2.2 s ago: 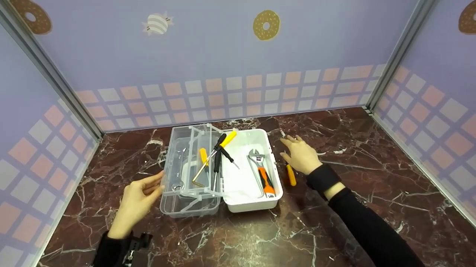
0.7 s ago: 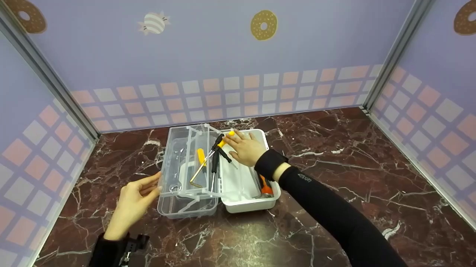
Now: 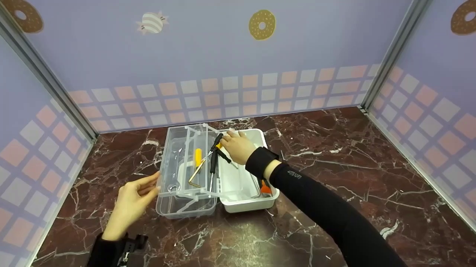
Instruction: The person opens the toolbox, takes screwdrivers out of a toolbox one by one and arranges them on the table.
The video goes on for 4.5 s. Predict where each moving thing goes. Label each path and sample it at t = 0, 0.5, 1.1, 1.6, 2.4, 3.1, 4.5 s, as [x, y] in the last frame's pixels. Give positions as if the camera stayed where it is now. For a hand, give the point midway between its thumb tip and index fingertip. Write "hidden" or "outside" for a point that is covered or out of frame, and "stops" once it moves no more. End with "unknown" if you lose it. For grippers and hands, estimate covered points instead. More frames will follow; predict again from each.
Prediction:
yellow-handled screwdriver: [219, 145] [219, 145] [218, 146] [214, 147] [218, 143] [238, 133] [260, 133]
right hand: [224, 143] [222, 142] [220, 141] [217, 141] [219, 133] [243, 123] [267, 129]

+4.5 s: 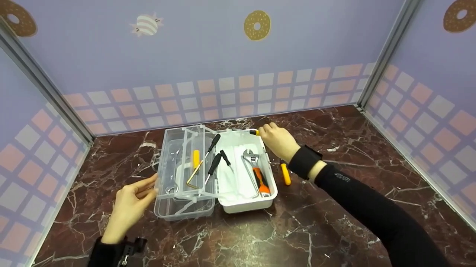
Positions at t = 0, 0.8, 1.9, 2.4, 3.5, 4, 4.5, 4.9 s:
yellow-handled screwdriver: [257, 133] [287, 138] [291, 164] stops
right hand: [264, 130] [288, 144] [291, 166] [291, 166] [290, 147] [278, 139] [261, 140] [242, 144]

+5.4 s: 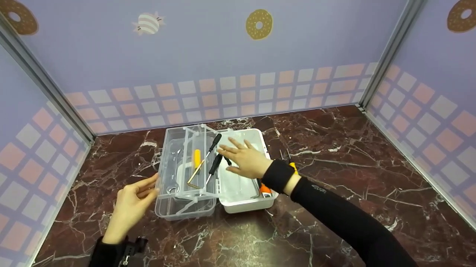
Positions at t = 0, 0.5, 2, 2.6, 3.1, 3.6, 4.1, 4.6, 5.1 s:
black-handled screwdriver: [212, 171] [212, 171] [222, 171] [239, 156] [267, 142] [289, 138] [304, 153] [302, 162] [303, 166]
right hand: [219, 156] [211, 165] [224, 157] [247, 143] [269, 140] [290, 143] [303, 158] [301, 166] [300, 168]

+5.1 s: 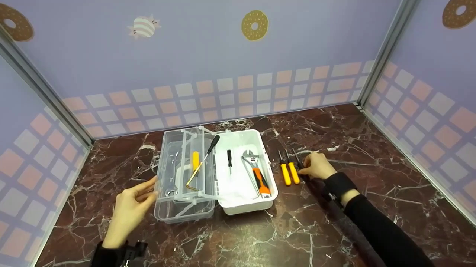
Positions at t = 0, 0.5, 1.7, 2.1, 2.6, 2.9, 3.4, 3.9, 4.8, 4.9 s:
right hand: [299, 168] [300, 168] [303, 167] [304, 165] [303, 164] [304, 163] [301, 151] [275, 138] [224, 142] [221, 142]

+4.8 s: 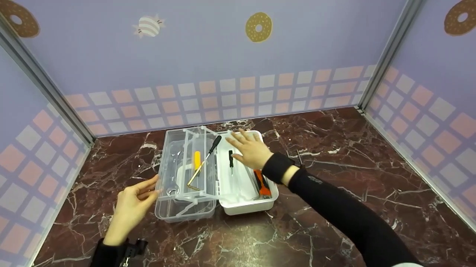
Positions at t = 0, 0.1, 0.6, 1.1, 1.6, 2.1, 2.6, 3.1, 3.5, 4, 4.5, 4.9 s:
black-handled screwdriver: [212, 149] [212, 149] [212, 149] [215, 151] [220, 158] [222, 157] [225, 153] [236, 144] [249, 140] [274, 137] [295, 142] [310, 156]
right hand: [226, 142] [223, 142] [211, 144] [216, 145] [218, 147] [218, 147] [225, 145] [237, 137] [250, 137] [271, 138] [292, 145] [307, 156]

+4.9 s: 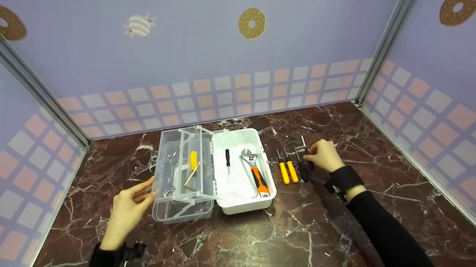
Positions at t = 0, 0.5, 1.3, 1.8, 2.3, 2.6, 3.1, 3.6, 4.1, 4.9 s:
black-handled screwdriver: [307, 152] [309, 160] [309, 162] [309, 162] [309, 162] [309, 162] [311, 167] [311, 167] [311, 167] hidden
right hand: [304, 153] [307, 162] [307, 166] [306, 165] [306, 164] [306, 164] [307, 161] [309, 148] [297, 138] [271, 136]

